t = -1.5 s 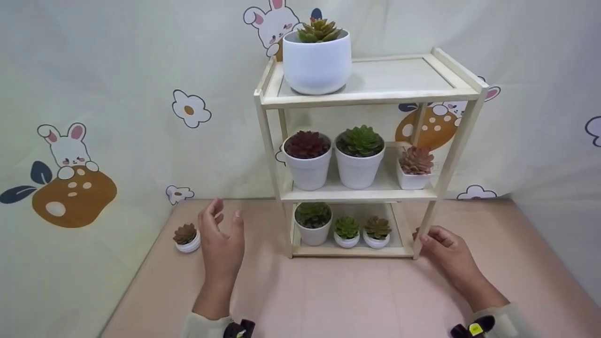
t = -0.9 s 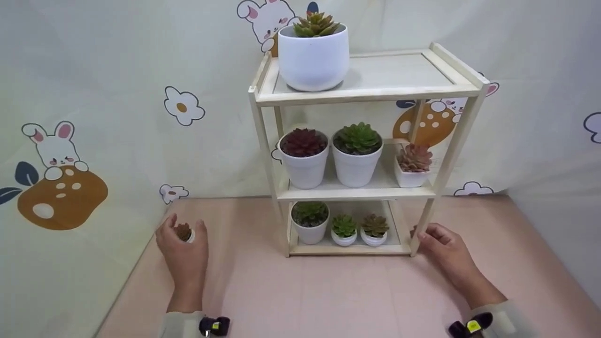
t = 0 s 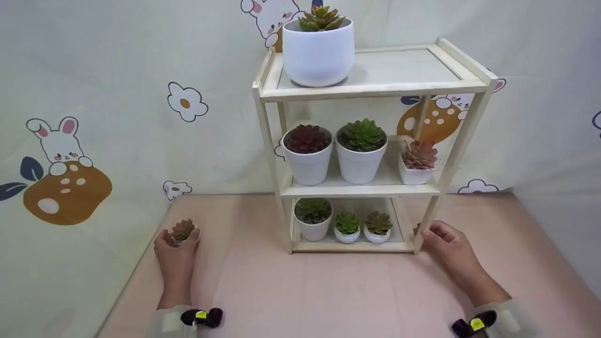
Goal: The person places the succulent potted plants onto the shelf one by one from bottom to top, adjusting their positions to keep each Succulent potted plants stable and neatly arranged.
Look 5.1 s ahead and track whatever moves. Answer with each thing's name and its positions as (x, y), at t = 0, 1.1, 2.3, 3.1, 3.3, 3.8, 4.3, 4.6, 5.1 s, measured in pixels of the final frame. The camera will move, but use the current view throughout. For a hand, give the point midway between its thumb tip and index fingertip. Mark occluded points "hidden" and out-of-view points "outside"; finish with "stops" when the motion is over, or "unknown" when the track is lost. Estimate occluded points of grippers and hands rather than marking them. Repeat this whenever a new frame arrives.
orange-green succulent in small ribbed white pot: (183, 232) (185, 233) (193, 219) (210, 206) (216, 205) (233, 206) (254, 209) (260, 212) (268, 214)
left hand: (175, 232) (183, 236) (191, 222) (209, 209) (214, 208) (232, 209) (253, 214) (259, 214) (267, 219)

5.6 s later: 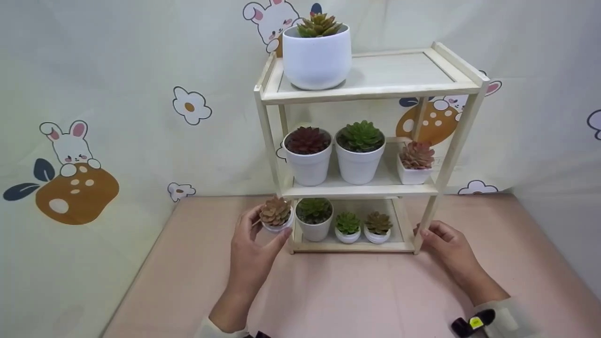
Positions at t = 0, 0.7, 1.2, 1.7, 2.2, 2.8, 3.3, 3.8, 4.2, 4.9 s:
orange-green succulent in small ribbed white pot: (276, 215) (306, 227) (319, 219) (333, 199) (342, 178) (359, 149) (370, 120) (386, 92) (389, 82) (404, 66)
left hand: (275, 220) (303, 232) (317, 223) (330, 205) (339, 183) (355, 157) (365, 127) (379, 100) (381, 90) (395, 73)

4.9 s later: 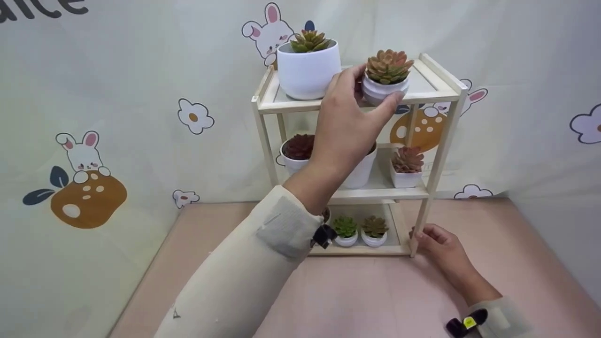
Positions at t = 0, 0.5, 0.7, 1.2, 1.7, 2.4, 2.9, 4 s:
left hand: (380, 83) (385, 76) (385, 75) (386, 74) (387, 73) (381, 78) (373, 92) (332, 195)

